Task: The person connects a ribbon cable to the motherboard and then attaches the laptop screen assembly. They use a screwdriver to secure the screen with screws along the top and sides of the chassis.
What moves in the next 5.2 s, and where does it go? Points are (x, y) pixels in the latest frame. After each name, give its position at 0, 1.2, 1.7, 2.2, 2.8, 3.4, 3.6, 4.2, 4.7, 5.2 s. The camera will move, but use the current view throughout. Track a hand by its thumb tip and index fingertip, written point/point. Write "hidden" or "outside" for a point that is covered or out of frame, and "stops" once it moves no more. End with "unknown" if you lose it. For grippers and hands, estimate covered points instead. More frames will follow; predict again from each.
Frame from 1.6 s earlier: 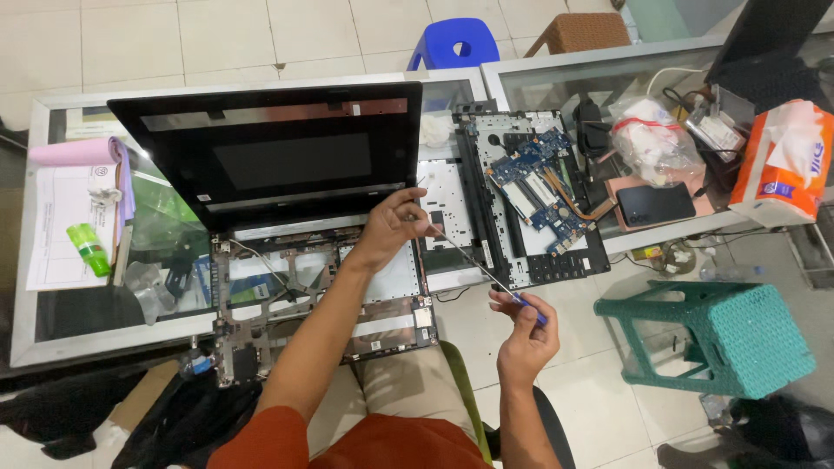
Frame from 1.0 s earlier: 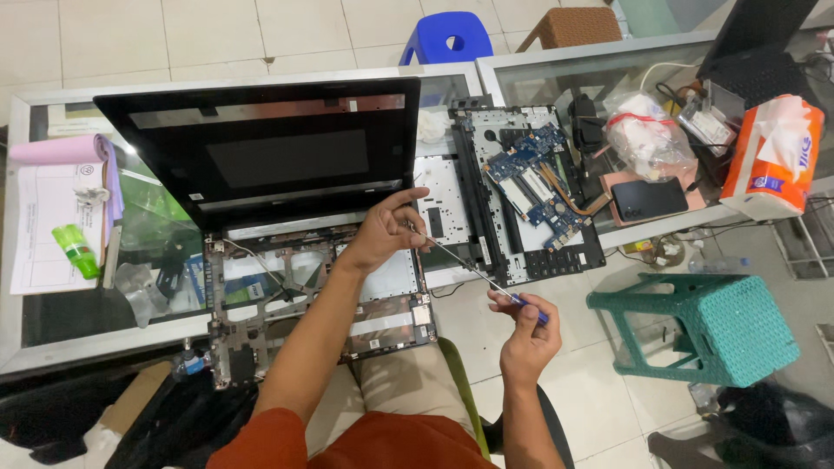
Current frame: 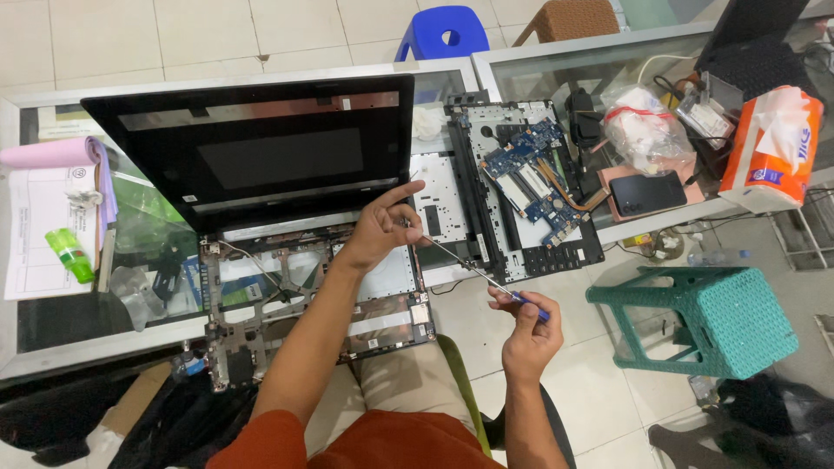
blue-handled screwdriver: (490, 280) (476, 265) (405, 251) (277, 232) (214, 218) (199, 217) (176, 219) (146, 218) (160, 227) (147, 232)
open laptop chassis with screen: (304, 228) (293, 224) (280, 237) (247, 242) (204, 244) (204, 241) (202, 243) (203, 246) (196, 254) (196, 254)
left hand: (422, 234)/(423, 185) (383, 237)/(375, 229) (328, 267)/(277, 240) (264, 281)/(229, 265) (252, 286)/(225, 264) stops
right hand: (532, 306)/(523, 296) (509, 294)/(507, 281) (448, 277)/(449, 263) (314, 234)/(317, 222) (227, 202)/(229, 199) (206, 204)/(210, 201) (180, 209)/(186, 202) (119, 197)/(161, 195) (165, 225)/(170, 198) (135, 222)/(169, 210)

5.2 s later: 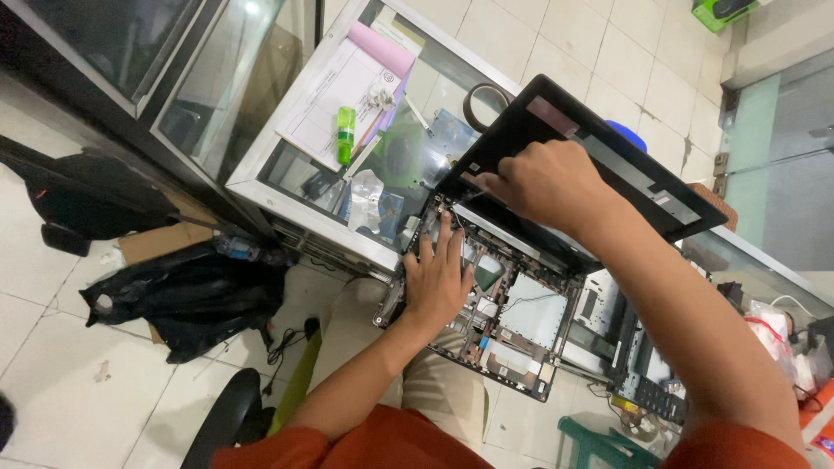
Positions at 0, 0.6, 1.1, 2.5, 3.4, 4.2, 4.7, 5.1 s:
blue-handled screwdriver: (485, 191) (484, 191) (482, 194) (468, 182) (484, 191) (644, 186) (744, 254) (717, 432)
open laptop chassis with screen: (511, 236) (511, 235) (510, 236) (519, 240) (518, 243) (529, 250) (508, 246) (518, 249)
left hand: (468, 268)/(459, 232) (467, 267)/(459, 232) (467, 268)/(459, 232) (469, 268)/(462, 233) (470, 274)/(453, 235) (489, 281)/(475, 235) (515, 291)/(495, 239) (576, 320)/(576, 308)
right hand: (491, 181)/(516, 189) (492, 184)/(516, 184) (492, 188)/(519, 191) (476, 183)/(492, 179) (492, 183)/(498, 174) (696, 208)/(677, 221) (792, 292)/(784, 289) outside/(746, 466)

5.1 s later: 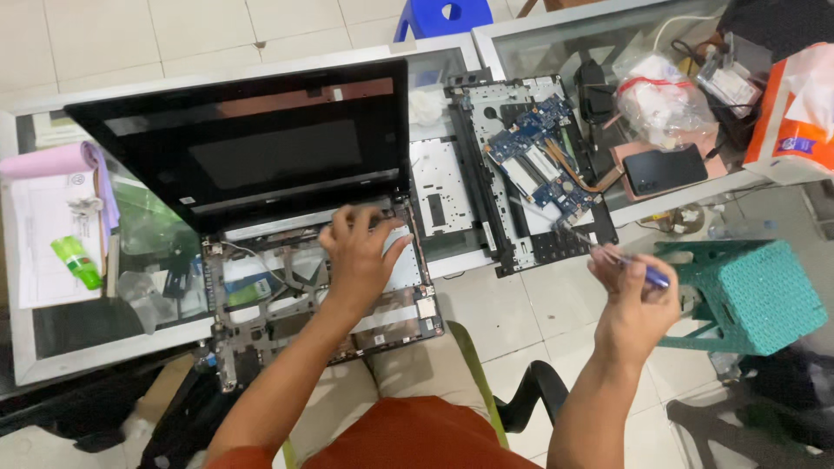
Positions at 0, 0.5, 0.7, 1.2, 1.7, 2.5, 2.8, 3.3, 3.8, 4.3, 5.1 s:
blue-handled screwdriver: (592, 244) (583, 253) (575, 243) (552, 230) (553, 232) (513, 326) (511, 322) (529, 339) (562, 333) (491, 380) (483, 416)
open laptop chassis with screen: (306, 219) (310, 219) (309, 218) (300, 219) (291, 217) (279, 220) stops
left hand: (405, 239)/(395, 229) (421, 217)/(417, 200) (421, 215)/(410, 209) (409, 215)/(402, 204) (397, 213)/(389, 202) (432, 249)/(429, 222) (432, 229)/(427, 212) (441, 202)/(432, 206) (372, 304)/(379, 305) (365, 395)/(352, 340) outside/(222, 454)
right hand: (641, 260)/(640, 255) (623, 260)/(640, 264) (610, 252)/(628, 256) (586, 238)/(604, 243) (586, 241)/(604, 246) (522, 267)/(517, 284) (522, 265)/(521, 283) (550, 285)/(542, 288) (622, 323)/(614, 317) (569, 395)/(564, 370) (560, 415)/(549, 395)

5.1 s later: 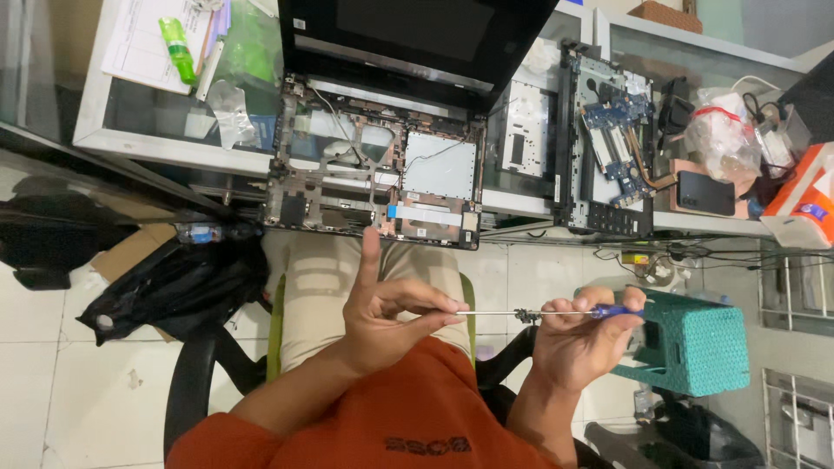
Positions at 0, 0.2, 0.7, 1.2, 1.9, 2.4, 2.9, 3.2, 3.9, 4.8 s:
blue-handled screwdriver: (550, 313) (551, 314) (550, 311) (544, 314) (545, 316) (547, 302) (539, 293) (548, 269) (585, 113) (543, 74)
left hand: (451, 322)/(369, 234) (451, 326)/(363, 239) (463, 327)/(390, 235) (458, 335)/(382, 248) (461, 335)/(380, 243) (464, 319)/(387, 227) (470, 314)/(405, 217) (470, 295)/(403, 195) (482, 169)/(467, 130) (479, 165)/(471, 126)
right hand: (634, 319)/(623, 305) (638, 320)/(625, 306) (623, 307)/(613, 297) (620, 310)/(608, 297) (622, 309)/(612, 291) (627, 302)/(615, 283) (611, 289)/(596, 273) (612, 271)/(599, 258) (621, 101)/(624, 100) (559, 59)/(571, 55)

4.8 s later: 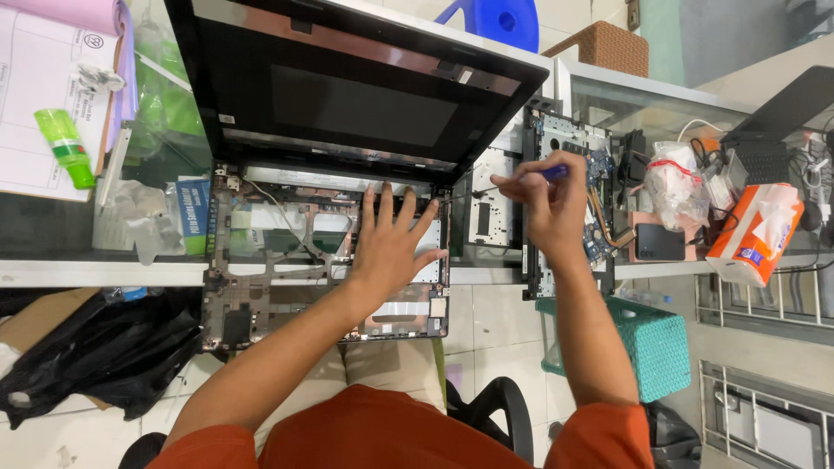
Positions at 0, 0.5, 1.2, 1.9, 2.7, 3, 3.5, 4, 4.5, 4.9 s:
blue-handled screwdriver: (512, 182) (508, 188) (497, 190) (500, 217) (469, 209) (474, 212) (460, 209) (469, 208) (518, 218) (540, 248)
left hand: (445, 251)/(434, 205) (446, 250)/(436, 203) (446, 252)/(431, 208) (408, 217)/(410, 193) (373, 214)/(389, 191) (371, 217)/(385, 193) (361, 216)/(379, 195) (386, 217)/(392, 203) (434, 210)/(432, 209) (438, 205)/(433, 201)
right hand: (530, 174)/(542, 161) (504, 202)/(506, 180) (508, 184)/(519, 179) (518, 221)/(514, 221) (497, 206)/(484, 213) (498, 208)/(484, 215) (497, 211)/(485, 216) (499, 211)/(484, 220) (550, 239)/(527, 237) (572, 283)/(551, 278)

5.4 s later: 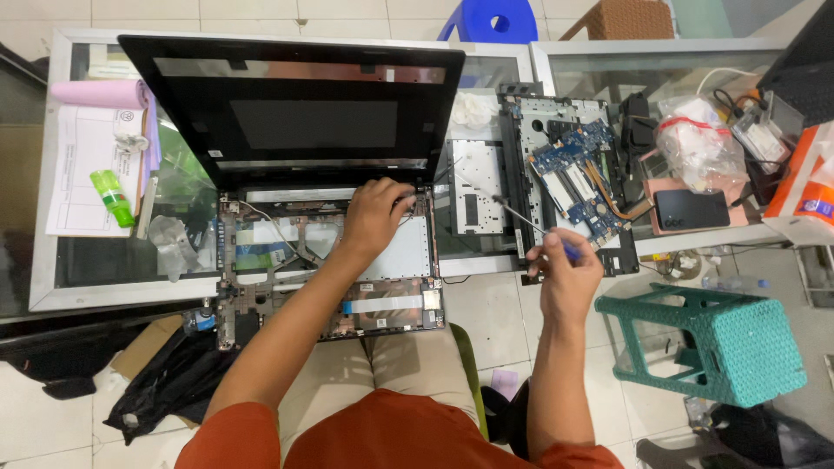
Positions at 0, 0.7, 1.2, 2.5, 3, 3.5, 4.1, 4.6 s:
blue-handled screwdriver: (519, 216) (467, 186) (462, 185) (530, 202) (580, 336) (548, 317) (569, 313) (572, 315)
blue motherboard: (577, 180) (577, 180) (577, 180) (577, 180) (577, 180) (577, 180) (593, 176) (595, 176)
left hand: (411, 201)/(410, 194) (407, 205)/(410, 201) (405, 205)/(408, 200) (438, 206)/(434, 206) (483, 218)/(481, 203) (479, 249)/(475, 225) (474, 269)/(475, 247) (463, 266)/(465, 246)
right hand: (550, 235)/(552, 234) (486, 179)/(488, 180) (479, 175)/(482, 177) (576, 198)/(572, 197) (596, 289)/(590, 299) (570, 273)/(562, 281) (597, 271)/(586, 284) (601, 271)/(587, 283)

